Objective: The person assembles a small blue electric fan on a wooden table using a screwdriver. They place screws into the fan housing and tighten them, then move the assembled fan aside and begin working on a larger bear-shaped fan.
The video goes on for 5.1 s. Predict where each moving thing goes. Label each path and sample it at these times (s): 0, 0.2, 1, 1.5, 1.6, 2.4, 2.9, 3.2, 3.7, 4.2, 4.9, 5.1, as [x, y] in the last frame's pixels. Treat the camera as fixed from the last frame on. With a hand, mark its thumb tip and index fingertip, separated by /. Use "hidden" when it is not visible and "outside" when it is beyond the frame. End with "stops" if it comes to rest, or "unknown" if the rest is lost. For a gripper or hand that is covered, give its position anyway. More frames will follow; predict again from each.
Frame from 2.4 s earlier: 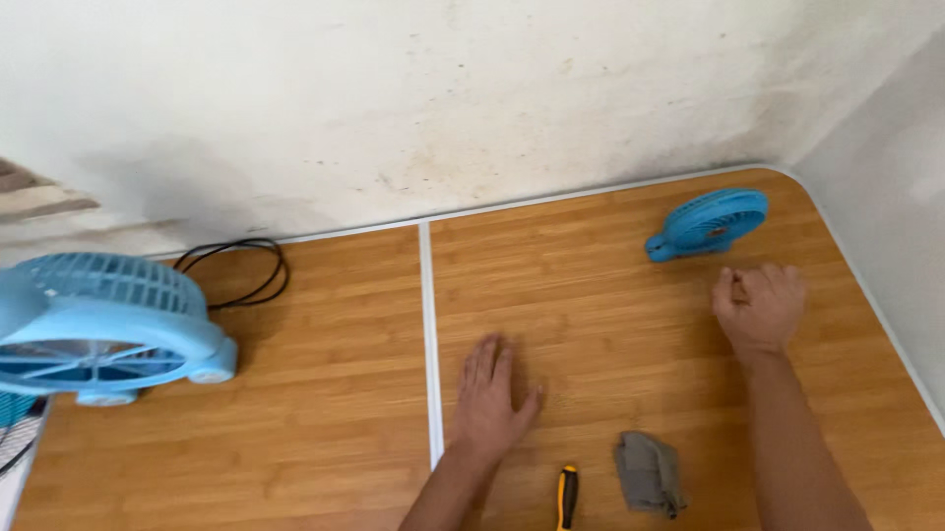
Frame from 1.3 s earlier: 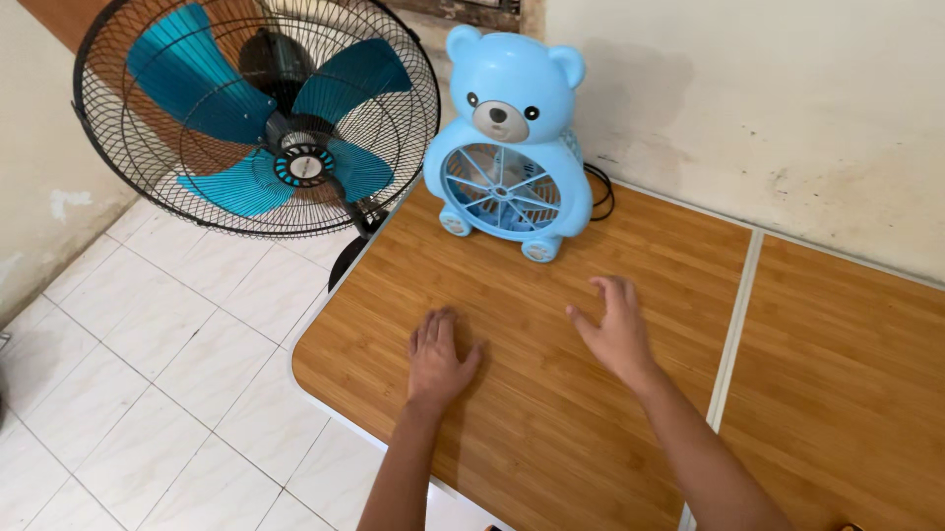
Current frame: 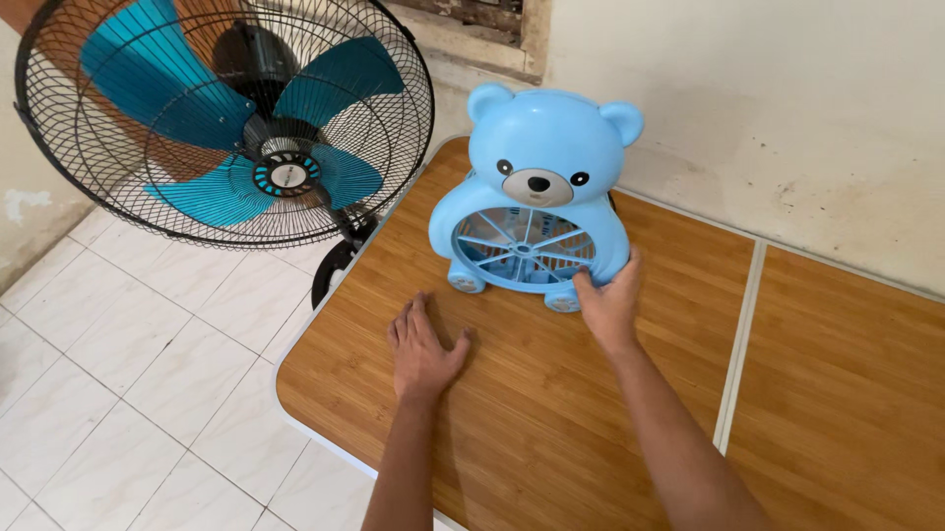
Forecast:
light blue bear-shaped fan: [532, 214] [545, 237] [639, 318] [728, 364] [739, 373] [717, 382] [732, 392] [726, 383] [720, 391] [739, 409] [721, 406] [717, 403]
left hand: [467, 331]/[418, 293] [467, 332]/[418, 290] [568, 349]/[498, 299] [803, 512]/[739, 426] [794, 503]/[743, 435] [703, 510]/[678, 437] [687, 495]/[637, 421] [647, 475]/[612, 421] [613, 464]/[585, 412] [619, 410]/[596, 368] [609, 369]/[597, 349] [609, 365]/[596, 346]
right hand: [582, 267]/[618, 240] [595, 289]/[627, 262] [672, 377]/[712, 348] [754, 468]/[747, 429] [751, 479]/[750, 439] [757, 438]/[789, 363] [740, 467]/[759, 406] [692, 479]/[764, 432] [814, 441]/[787, 358] [855, 436]/[859, 410] [819, 428]/[825, 409] [813, 425]/[830, 408]

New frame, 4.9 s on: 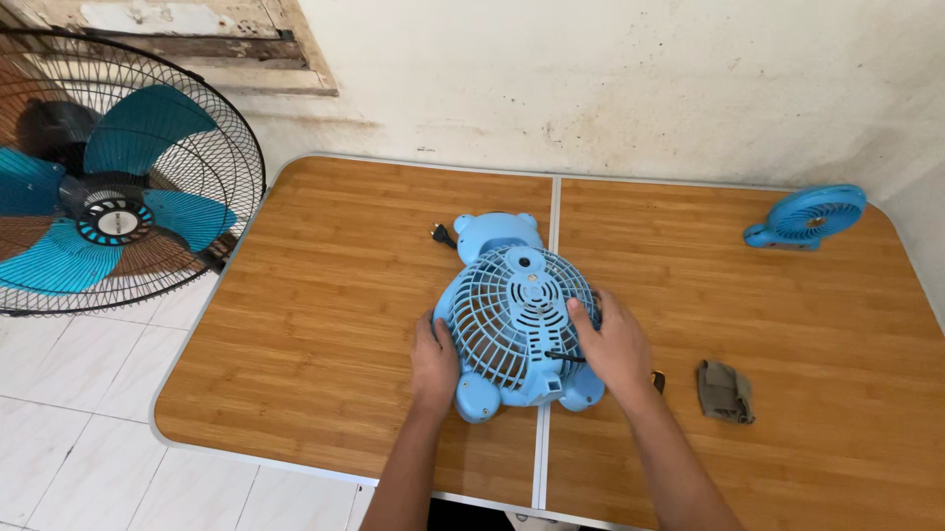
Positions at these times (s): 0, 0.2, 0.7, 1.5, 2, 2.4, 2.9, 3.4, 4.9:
light blue bear-shaped fan: [515, 313] [517, 313] [520, 309] [525, 302] [528, 282] stops
yellow and black screwdriver: [659, 385] [659, 385] [659, 385] [656, 394] [655, 331] [632, 312] [624, 311] [613, 311] [604, 313]
left hand: [440, 318]/[435, 310] [442, 316]/[435, 308] [442, 316]/[437, 308] [538, 413]/[480, 372] [525, 367]/[468, 320] [530, 364]/[473, 319] stops
right hand: [572, 300]/[590, 291] [574, 301]/[596, 290] [625, 344]/[634, 326] [645, 389]/[661, 365] [645, 335]/[655, 316] [617, 321]/[637, 297] [614, 323]/[628, 300] [600, 327]/[634, 287] [602, 323]/[611, 290]

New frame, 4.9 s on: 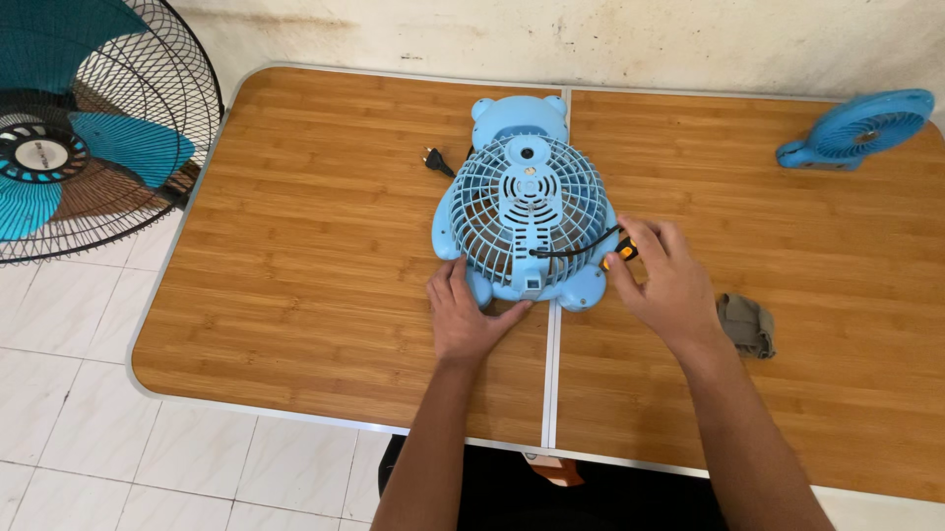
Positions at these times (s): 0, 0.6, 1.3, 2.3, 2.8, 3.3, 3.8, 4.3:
right hand: [609, 262]/[623, 224] [604, 261]/[600, 218] [593, 263]/[609, 233] [596, 252]/[620, 232] [600, 255]/[620, 241] stops

